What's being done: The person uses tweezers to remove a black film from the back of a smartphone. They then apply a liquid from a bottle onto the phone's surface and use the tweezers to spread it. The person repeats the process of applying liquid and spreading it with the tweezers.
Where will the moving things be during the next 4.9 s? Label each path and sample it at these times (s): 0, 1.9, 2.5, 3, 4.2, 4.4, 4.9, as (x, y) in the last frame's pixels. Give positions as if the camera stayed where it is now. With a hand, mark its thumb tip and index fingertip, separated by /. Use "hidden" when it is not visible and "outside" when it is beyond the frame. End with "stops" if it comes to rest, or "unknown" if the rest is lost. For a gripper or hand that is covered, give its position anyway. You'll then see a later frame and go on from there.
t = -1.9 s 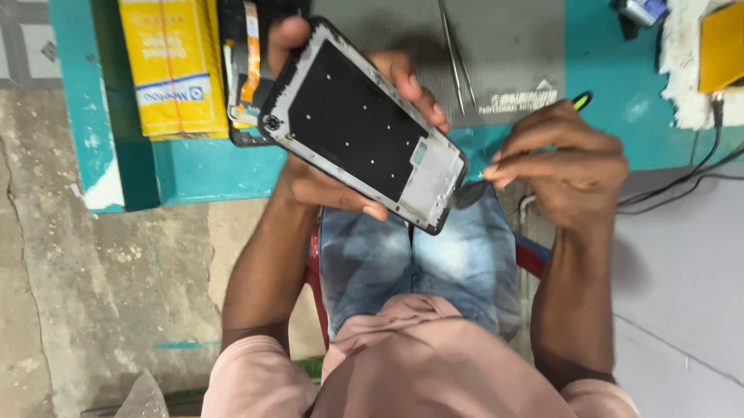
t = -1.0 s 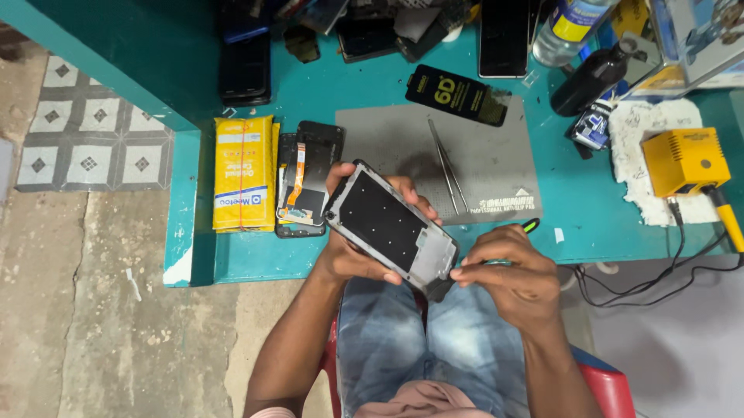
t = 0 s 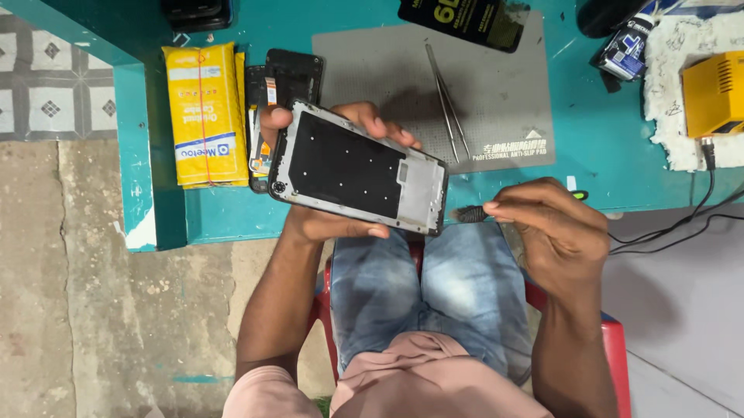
left hand: (384, 237)/(358, 126) (393, 165)/(406, 138) (407, 158)/(422, 129) (392, 256)/(355, 84) (377, 251)/(327, 104) (371, 260)/(335, 105) (364, 271)/(349, 115)
right hand: (509, 209)/(495, 203) (448, 16)/outside (414, 186)/(424, 160) (393, 221)/(402, 179) (590, 9)/outside (590, 0)/outside (454, 38)/(453, 1)

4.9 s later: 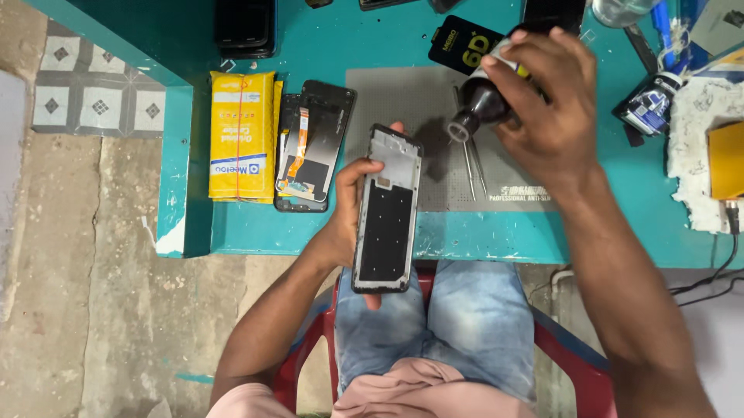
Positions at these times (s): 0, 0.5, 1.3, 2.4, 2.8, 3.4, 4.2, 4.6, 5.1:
left hand: (375, 310)/(377, 161) (366, 298)/(374, 161) (366, 302)/(378, 161) (368, 305)/(377, 157) (370, 300)/(376, 157) (370, 307)/(373, 153) (374, 298)/(368, 151) (374, 307)/(363, 152) (378, 296)/(361, 147)
right hand: (488, 94)/(491, 66) (483, 100)/(468, 88) (494, 98)/(468, 91) (483, 110)/(464, 104) (480, 110)/(458, 105) (475, 118)/(453, 112) (453, 131)/(443, 130) (453, 135)/(442, 138) (454, 138)/(444, 144)

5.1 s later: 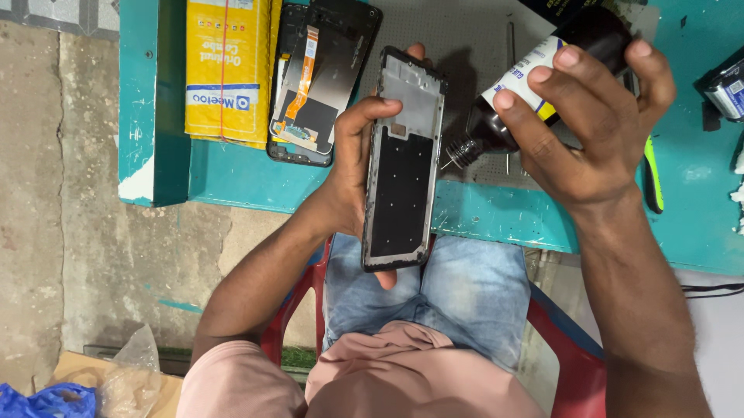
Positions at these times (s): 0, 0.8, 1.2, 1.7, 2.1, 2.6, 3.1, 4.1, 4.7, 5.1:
left hand: (386, 284)/(390, 105) (392, 278)/(382, 95) (391, 280)/(374, 98) (394, 275)/(372, 93) (389, 278)/(369, 94) (395, 272)/(362, 88) (400, 267)/(357, 84) (402, 263)/(352, 80) (402, 266)/(365, 109) (423, 248)/(406, 96)
right hand: (507, 99)/(495, 108) (501, 109)/(486, 123) (499, 113)/(485, 127) (500, 116)/(483, 136) (502, 118)/(481, 136) (496, 128)/(477, 152) (496, 140)/(482, 168) (497, 150)/(480, 180) (598, 72)/(714, 25) (698, 26)/outside

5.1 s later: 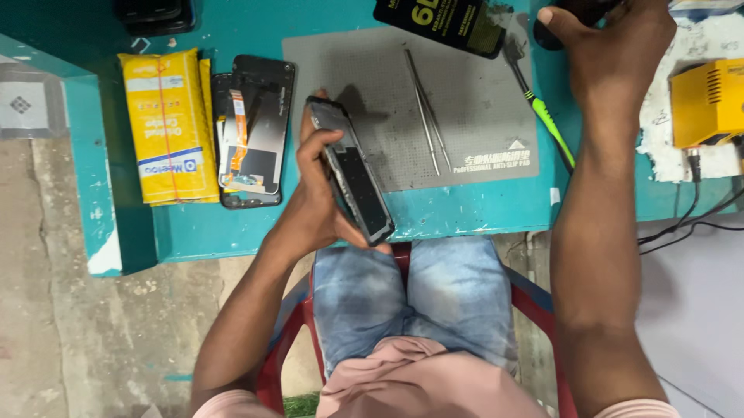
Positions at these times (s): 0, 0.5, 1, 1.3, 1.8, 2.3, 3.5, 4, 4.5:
left hand: (388, 258)/(333, 133) (394, 246)/(357, 103) (389, 231)/(368, 91) (385, 218)/(366, 74) (392, 207)/(360, 71) (385, 210)/(357, 72) (388, 217)/(360, 71) (387, 212)/(357, 74) (387, 209)/(350, 73)
right hand: (556, 24)/outside (430, 129)/(470, 111) (482, 129)/(489, 126) (453, 176)/(455, 164) (444, 201)/(449, 178) (436, 213)/(439, 198) (440, 211)/(444, 193) (431, 208)/(437, 187) (431, 207)/(435, 186)

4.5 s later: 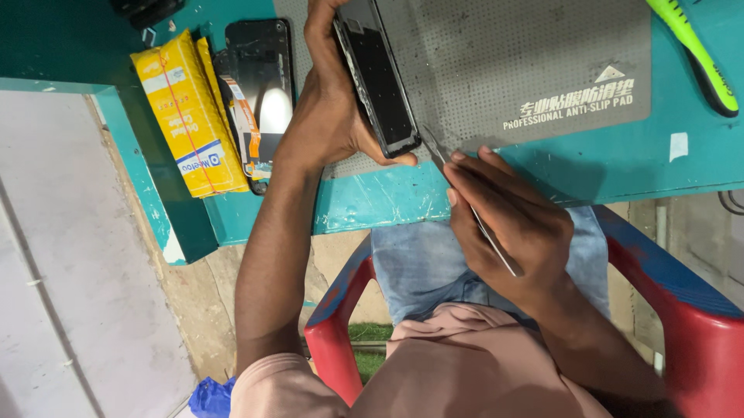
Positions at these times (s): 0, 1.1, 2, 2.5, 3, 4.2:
right hand: (450, 183)/(449, 158) (437, 154)/(436, 128) (430, 146)/(435, 111) (430, 144)/(434, 110) (429, 137)/(433, 100) (392, 54)/(384, 4)

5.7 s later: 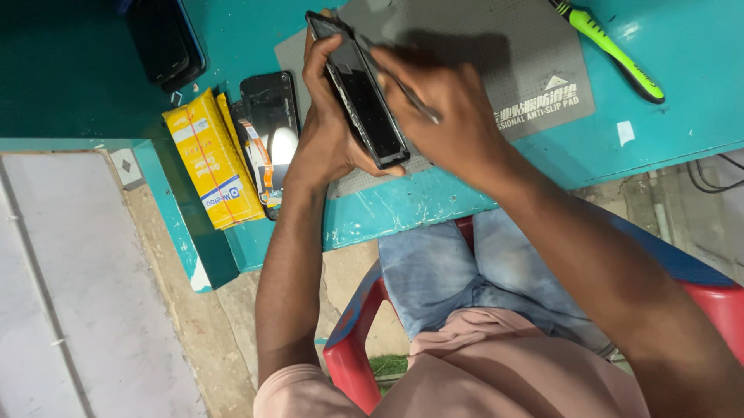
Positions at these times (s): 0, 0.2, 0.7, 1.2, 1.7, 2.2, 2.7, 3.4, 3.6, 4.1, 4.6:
left hand: (410, 183)/(329, 37) (412, 179)/(331, 38) (416, 172)/(329, 39) (414, 183)/(335, 37) (413, 177)/(333, 40) (411, 183)/(326, 29) (408, 184)/(322, 28) (411, 182)/(317, 26) (410, 184)/(319, 28) stops
right hand: (384, 82)/(373, 52) (397, 87)/(386, 59) (403, 107)/(393, 72) (401, 103)/(391, 62) (390, 76)/(380, 37) (382, 49)/(380, 23) (384, 40)/(382, 7) (410, 36)/(407, 8) (433, 10)/outside outside (431, 6)/outside

